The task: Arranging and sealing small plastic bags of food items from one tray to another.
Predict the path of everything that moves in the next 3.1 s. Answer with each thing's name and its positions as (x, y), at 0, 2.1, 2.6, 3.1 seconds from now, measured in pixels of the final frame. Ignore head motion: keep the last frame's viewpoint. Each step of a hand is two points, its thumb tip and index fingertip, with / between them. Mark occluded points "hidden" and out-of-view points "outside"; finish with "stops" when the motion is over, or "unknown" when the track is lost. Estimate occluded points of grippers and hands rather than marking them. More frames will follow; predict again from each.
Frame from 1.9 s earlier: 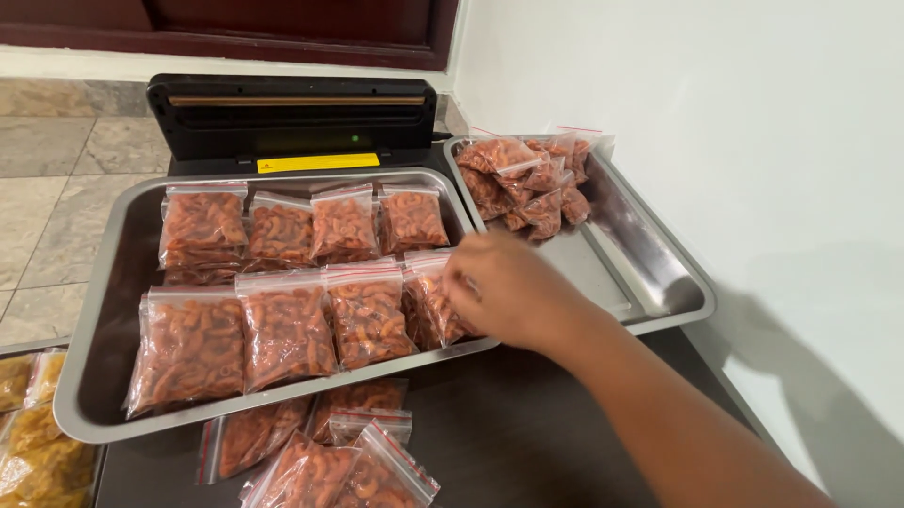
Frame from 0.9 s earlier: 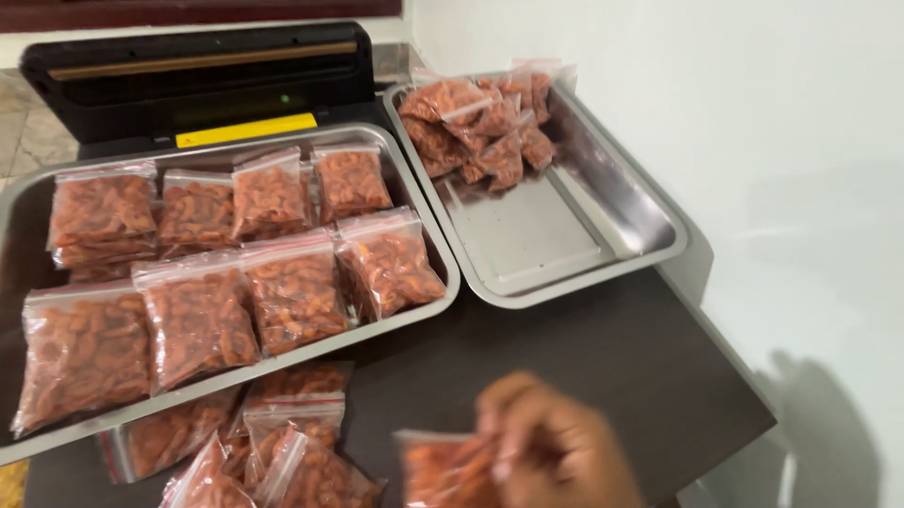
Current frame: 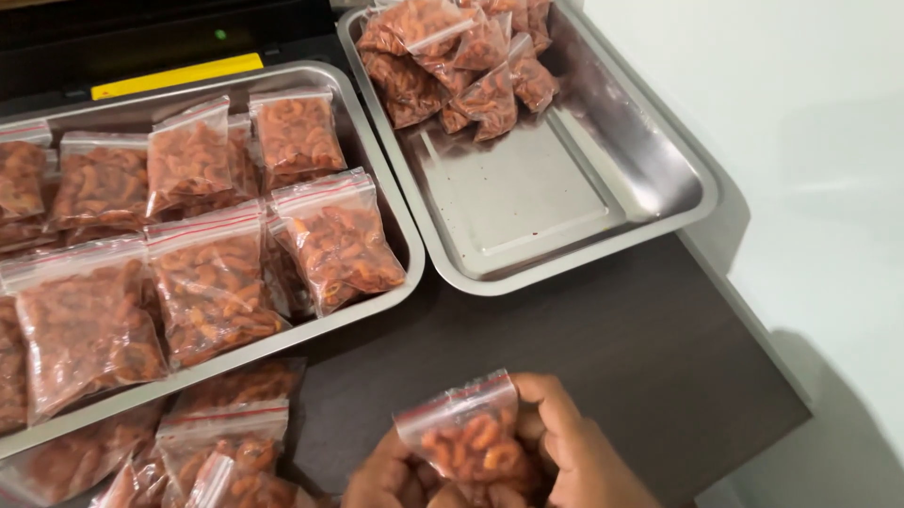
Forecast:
small zip bag of orange snacks: (469, 437) (662, 280) (671, 286) (671, 286)
small zip bag of orange snacks: (251, 490) (251, 490) outside outside
right hand: (476, 483)/(484, 387) (640, 339)/(640, 320) outside outside/(564, 499)

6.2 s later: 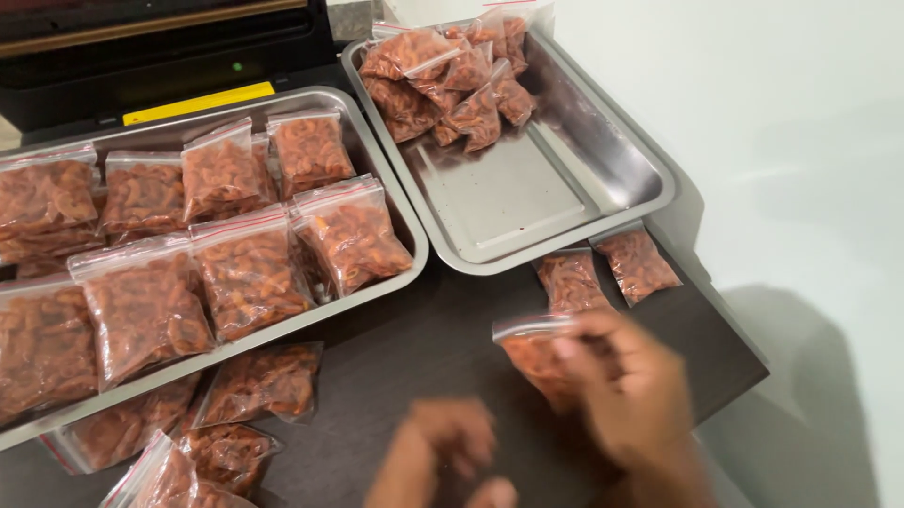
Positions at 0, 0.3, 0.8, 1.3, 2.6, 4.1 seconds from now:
small zip bag of orange snacks: (542, 360) (478, 411) (485, 415) (505, 425) (509, 389) (543, 382)
left hand: outside/(450, 430) (509, 456)/(497, 411) (491, 431)/(486, 393) (524, 462)/(490, 385) (491, 472)/(465, 419) (495, 491)/outside
right hand: (560, 346)/(560, 336) (520, 386)/(507, 376) (522, 445)/(504, 342) (533, 382)/(525, 350) (521, 426)/(517, 411) (573, 397)/(564, 389)

